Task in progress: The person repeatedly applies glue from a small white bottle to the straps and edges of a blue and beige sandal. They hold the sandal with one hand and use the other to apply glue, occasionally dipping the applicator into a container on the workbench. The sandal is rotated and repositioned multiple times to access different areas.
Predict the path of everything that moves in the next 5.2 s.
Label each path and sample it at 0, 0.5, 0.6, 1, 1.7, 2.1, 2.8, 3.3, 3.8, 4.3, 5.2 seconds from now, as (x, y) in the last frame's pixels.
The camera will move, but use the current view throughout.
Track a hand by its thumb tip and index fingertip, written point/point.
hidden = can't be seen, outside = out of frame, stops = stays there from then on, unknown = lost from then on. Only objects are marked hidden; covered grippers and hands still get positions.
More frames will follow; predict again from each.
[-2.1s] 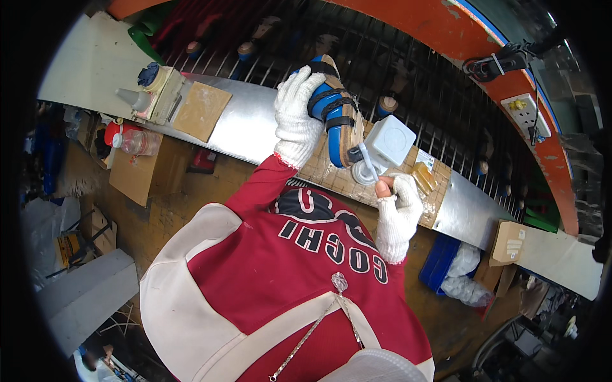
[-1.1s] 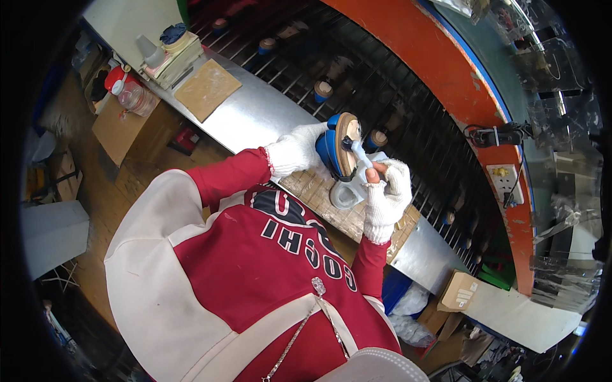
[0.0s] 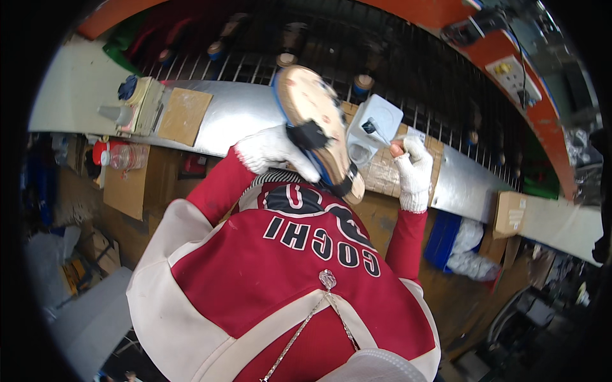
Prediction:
blue and beige sandal with black straps: (316, 132) (269, 117) (269, 123) (294, 128) (338, 134) (324, 134) (322, 131) (322, 130) (322, 108) (328, 108) (299, 106)
small white glue brush: (382, 138) (366, 157) (365, 157) (367, 163) (374, 114) (364, 99) (361, 106) (359, 118) (352, 137) (371, 93) (345, 131)
left hand: (312, 177)/(329, 144) (238, 98)/(282, 101) (234, 99)/(285, 105) (251, 96)/(291, 98) (330, 135)/(335, 107) (316, 132)/(327, 106) (312, 111)/(325, 100) (310, 106)/(326, 99) (307, 79)/(323, 82) (311, 77)/(328, 77) (286, 73)/(294, 73)
right hand: (389, 148)/(391, 147) (374, 170)/(379, 170) (372, 170)/(378, 169) (377, 173)/(374, 177) (387, 137)/(394, 133) (380, 120)/(387, 112) (375, 130)/(384, 122) (370, 137)/(379, 128) (364, 154)/(374, 144) (382, 118)/(389, 114) (364, 144)/(370, 135)

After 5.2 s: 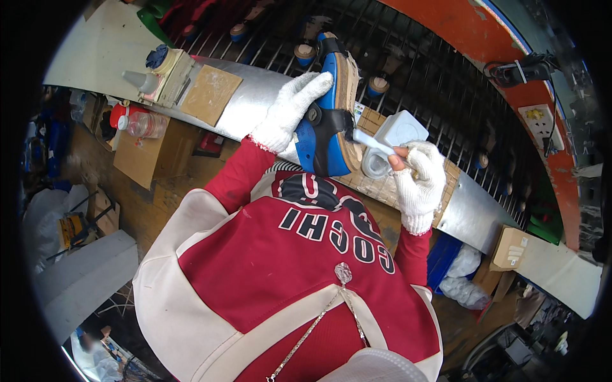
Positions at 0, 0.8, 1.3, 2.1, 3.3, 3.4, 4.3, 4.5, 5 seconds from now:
blue and beige sandal with black straps: (332, 110) (324, 134) (315, 135) (332, 100) hidden hidden (434, 106) stops
blue and beige sandal with black straps: (486, 148) (486, 148) (486, 148) (486, 148) hidden hidden (408, 161) (360, 164) (257, 98)
small white glue brush: (373, 143) (351, 135) (362, 128) (426, 138) hidden hidden (472, 197) (436, 197) (384, 173)
left hand: (326, 75)/(332, 75) (340, 136)/(359, 118) (322, 122)/(342, 121) (328, 65)/(352, 71) (348, 75)/(346, 84) (350, 74)/(344, 82) (405, 191)/(417, 159) (347, 184)/(362, 161) (278, 123)/(242, 70)
right hand: (388, 159)/(396, 152) (364, 145)/(371, 134) (383, 145)/(388, 138) (394, 150)/(397, 141) (456, 138)/(469, 148) (465, 147)/(477, 155) (435, 220)/(453, 192) (424, 202)/(420, 193) (388, 189)/(393, 189)

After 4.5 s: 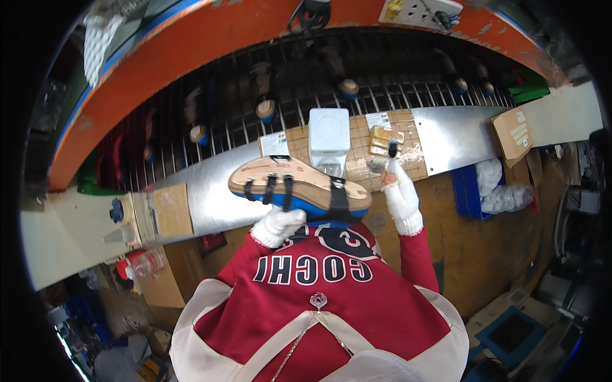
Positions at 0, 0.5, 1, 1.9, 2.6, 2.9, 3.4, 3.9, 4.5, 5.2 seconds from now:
blue and beige sandal with black straps: (299, 191) (177, 214) (188, 224) (314, 171) (304, 155) (312, 152) (319, 152) (313, 156) (293, 160) (296, 151)
small white glue brush: (392, 160) (343, 170) (345, 172) (338, 144) (337, 158) (345, 136) (358, 124) (344, 141) (327, 185) (334, 172)
left hand: (299, 216)/(305, 183) (208, 217)/(162, 198) (196, 215)/(171, 187) (304, 180)/(298, 187) (300, 159)/(284, 164) (304, 156)/(296, 162) (308, 164)/(309, 171) (298, 167)/(298, 174) (286, 164)/(263, 164) (281, 143)/(264, 126)
right hand: (382, 176)/(377, 167) (357, 180)/(360, 176) (358, 179)/(360, 178) (359, 165)/(366, 154) (368, 165)/(372, 152) (374, 151)/(381, 139) (391, 136)/(399, 123) (383, 147)/(388, 135) (352, 190)/(357, 176) (351, 188)/(349, 186)

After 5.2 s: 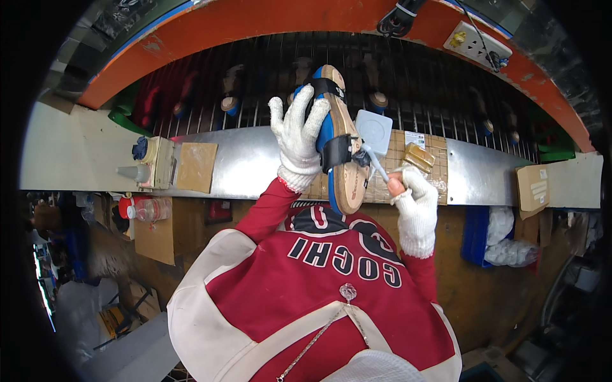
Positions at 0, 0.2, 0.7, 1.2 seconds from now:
blue and beige sandal with black straps: (339, 140) (339, 142) (331, 138) (327, 142)
small white glue brush: (376, 163) (370, 160) (367, 148) (361, 163)
left hand: (333, 125)/(327, 102) (330, 130)/(328, 102) (322, 126)/(318, 97) (318, 131)/(308, 100)
right hand: (388, 180)/(385, 180) (384, 180)/(384, 179) (381, 162)/(388, 157) (374, 182)/(377, 179)

